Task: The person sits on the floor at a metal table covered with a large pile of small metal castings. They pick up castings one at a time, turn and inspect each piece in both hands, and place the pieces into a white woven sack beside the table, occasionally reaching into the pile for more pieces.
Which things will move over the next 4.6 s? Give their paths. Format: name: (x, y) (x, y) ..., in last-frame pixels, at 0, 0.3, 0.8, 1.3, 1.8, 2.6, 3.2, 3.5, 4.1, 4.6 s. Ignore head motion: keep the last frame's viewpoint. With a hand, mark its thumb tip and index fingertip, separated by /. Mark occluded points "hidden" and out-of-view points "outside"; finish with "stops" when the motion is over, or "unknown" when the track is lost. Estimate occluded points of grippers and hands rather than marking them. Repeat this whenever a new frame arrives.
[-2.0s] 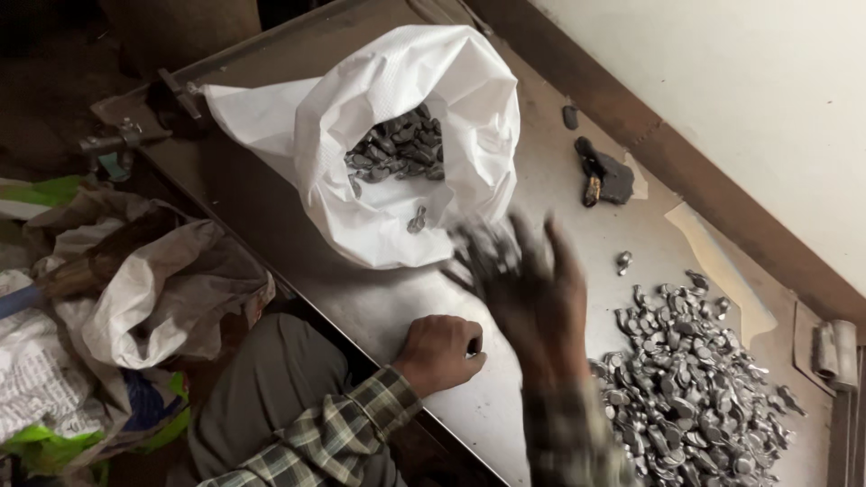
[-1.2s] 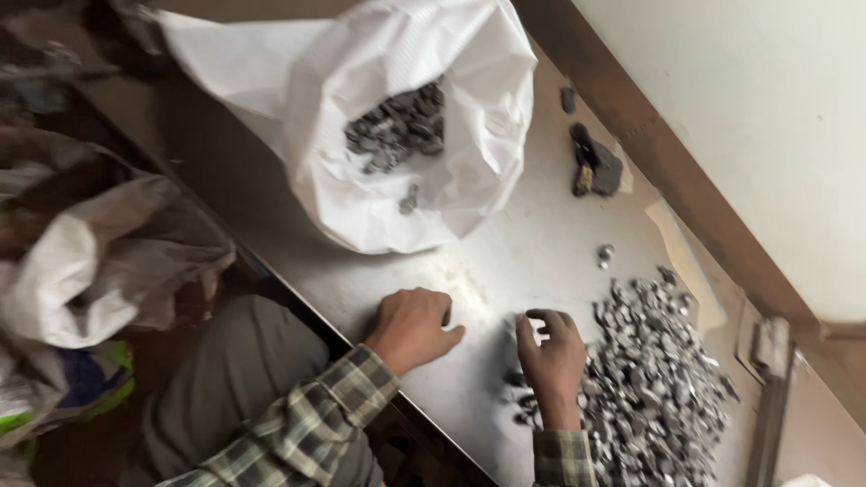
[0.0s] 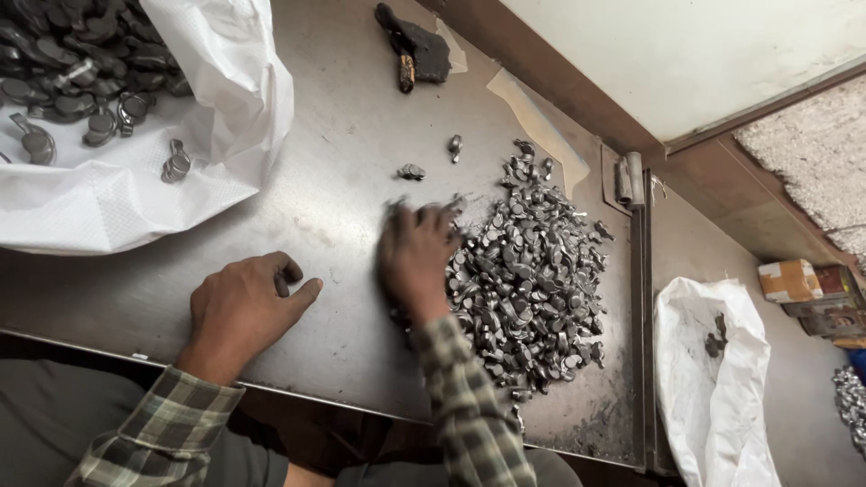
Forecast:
small metal casting: hidden hidden (292, 314) (349, 352) (361, 362) (374, 386) (355, 434) hidden hidden hidden
small metal casting: hidden hidden (305, 293) (305, 293) (305, 293) (305, 293) (305, 293) (299, 319) (320, 404) (320, 424)
left hand: (319, 288)/(289, 280) (302, 312)/(290, 280) (278, 327)/(277, 307) (326, 361)/(328, 345) (343, 370)/(354, 355) (367, 383)/(355, 376) (345, 386)/(340, 368) (291, 341)/(285, 323) (326, 394)/(309, 397) (321, 405)/(295, 411)
right hand: (389, 222)/(397, 209) (331, 347)/(325, 308) (347, 383)/(355, 358) (373, 364)/(357, 357) (377, 370)/(365, 361) (395, 385)/(371, 402) (364, 405)/(339, 412) (330, 440)/(317, 442) (324, 443)/(348, 405) (330, 447)/(337, 422)

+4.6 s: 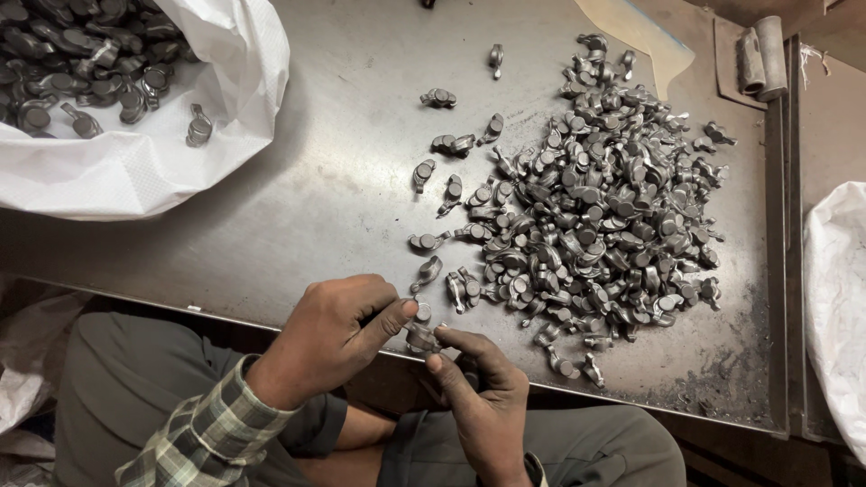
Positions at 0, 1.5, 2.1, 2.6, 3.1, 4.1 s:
small metal casting: (422, 311) (420, 316) (426, 329) (417, 340) (418, 341) (433, 377)
handful of metal castings: hidden (469, 381) (435, 395) (428, 396) (440, 390) (443, 404)
left hand: (413, 306)/(389, 317) (436, 330)/(399, 314) (419, 334)/(423, 329) (418, 353)/(420, 331) (406, 353)/(409, 324) (431, 370)/(411, 364)
right hand: (432, 360)/(438, 336) (480, 354)/(472, 343) (450, 352)/(426, 355) (440, 358)/(424, 360) (434, 362)/(435, 352) (457, 357)/(440, 354)

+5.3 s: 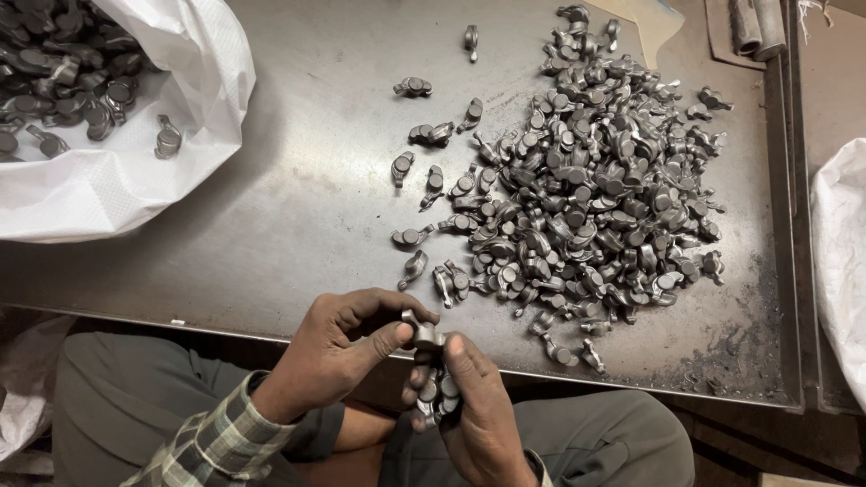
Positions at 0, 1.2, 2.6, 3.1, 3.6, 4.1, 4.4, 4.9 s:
small metal casting: (413, 269) (413, 269) (420, 342) (419, 388) hidden hidden hidden hidden
small metal casting: (410, 237) (410, 237) (410, 237) (410, 237) (399, 248) (421, 344) (407, 327) (434, 356)
handful of metal castings: (437, 392) (425, 391) (425, 377) (421, 391) (431, 391) (436, 390) (431, 393) (424, 397)
left hand: (407, 332)/(424, 318) (406, 296)/(389, 272) (378, 353)/(390, 338) (404, 299)/(399, 268) (403, 265)/(391, 249) (396, 356)/(409, 331) (386, 340)/(399, 319) (413, 383)/(419, 361)
right hand: (459, 339)/(424, 346) (425, 353)/(412, 343) (433, 351)/(420, 326) (451, 337)/(422, 354) (442, 340)/(428, 355) (465, 330)/(431, 352) (444, 342)/(428, 352) (465, 336)/(419, 350)

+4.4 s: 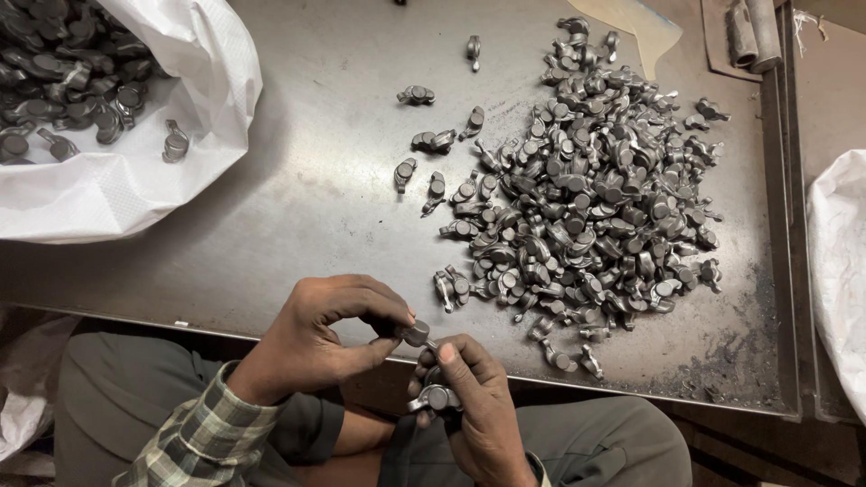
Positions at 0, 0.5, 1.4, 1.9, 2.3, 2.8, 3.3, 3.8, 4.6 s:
small metal casting: (417, 333) (440, 359) hidden hidden hidden hidden hidden hidden hidden
small metal casting: (444, 288) (444, 288) (420, 303) (429, 346) (430, 343) (424, 351) (423, 358) hidden hidden
small metal casting: (460, 284) (460, 284) (460, 284) (460, 284) (460, 284) (460, 284) (460, 284) (460, 284) (464, 312)
handful of metal castings: (436, 398) (428, 402) (430, 411) (425, 409) (436, 403) (434, 406) (433, 405) (422, 401) (446, 418)
left hand: (394, 345)/(406, 325) (419, 387)/(425, 366) (431, 314)/(425, 301) (419, 349)/(424, 333) (405, 350)/(414, 331) (403, 350)/(403, 335) (400, 361)/(403, 347) (437, 286)/(428, 272) (467, 287)/(456, 288)
right hand: (449, 348)/(432, 357) (469, 342)/(424, 356) (455, 349)/(427, 380) (452, 348)/(416, 359) (450, 355)/(432, 336) (451, 354)/(423, 358) (456, 354)/(424, 352) (446, 376)/(420, 353) (469, 362)/(443, 384)

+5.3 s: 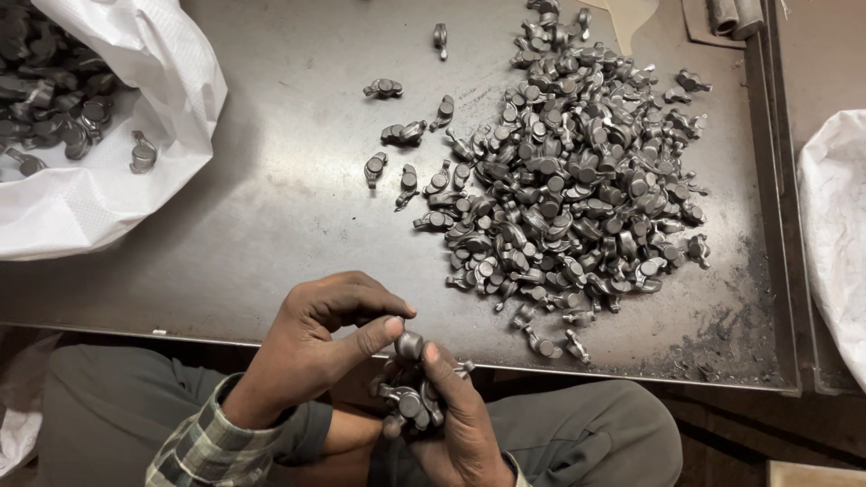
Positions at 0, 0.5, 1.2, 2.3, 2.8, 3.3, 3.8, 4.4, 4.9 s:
white woven sack of castings: (97, 122) (97, 122) (97, 122) (97, 122) (97, 122) (60, 127) (84, 202) stops
small cluster of metal castings: hidden hidden hidden hidden hidden hidden hidden (362, 164) (316, 296)
left hand: (395, 326)/(404, 315) (382, 355)/(392, 334) (382, 352)/(387, 333) (279, 288)/(274, 282) (14, 273)/outside outside (258, 305)/(252, 293) (247, 265)/(247, 261) (256, 299)/(251, 278)
right hand: (432, 349)/(406, 348) (438, 345)/(419, 329) (429, 379)/(411, 356) outside (146, 239)/(211, 180) (134, 160)/(169, 165) (363, 132)/(387, 121) (290, 127)/(308, 105) (279, 333)/(266, 306)

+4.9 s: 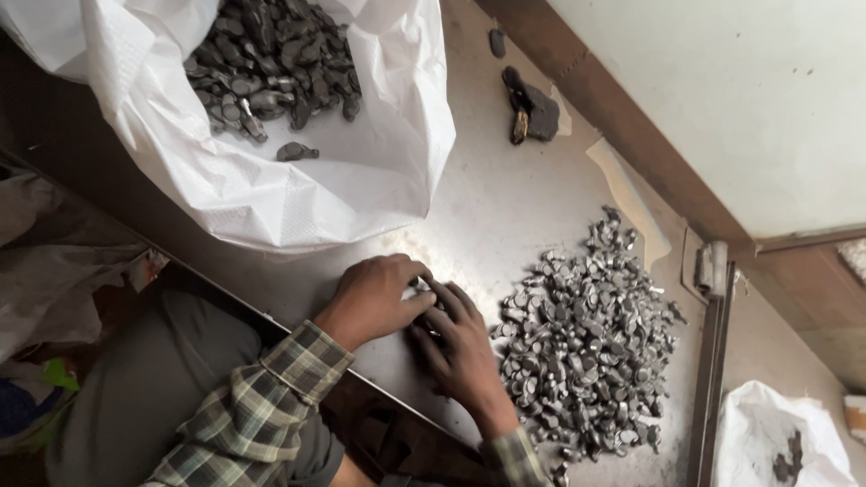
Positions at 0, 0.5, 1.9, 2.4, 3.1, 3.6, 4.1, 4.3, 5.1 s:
small cluster of metal castings: (430, 314) (441, 336) stops
small metal casting: hidden (425, 290) (494, 429) (490, 433) (484, 450) (484, 464) (472, 470) (462, 469) (461, 475)
small metal casting: hidden hidden (493, 358) (493, 358) (493, 358) (493, 358) (484, 360) (507, 374) (552, 434)
left hand: (435, 297)/(428, 274) (435, 302)/(417, 288) (502, 431)/(507, 416) (497, 433)/(499, 421) (478, 450)/(497, 445) (441, 358)/(426, 316) (433, 356)/(427, 318) (438, 366)/(438, 335) (484, 413)/(483, 401)
right hand: (417, 335)/(416, 304) (433, 419)/(442, 398) (508, 451)/(471, 440) (488, 451)/(469, 437) (503, 454)/(486, 425) (505, 445)/(482, 434) (483, 441)/(467, 432) (474, 433)/(451, 427) (474, 440)/(452, 437)

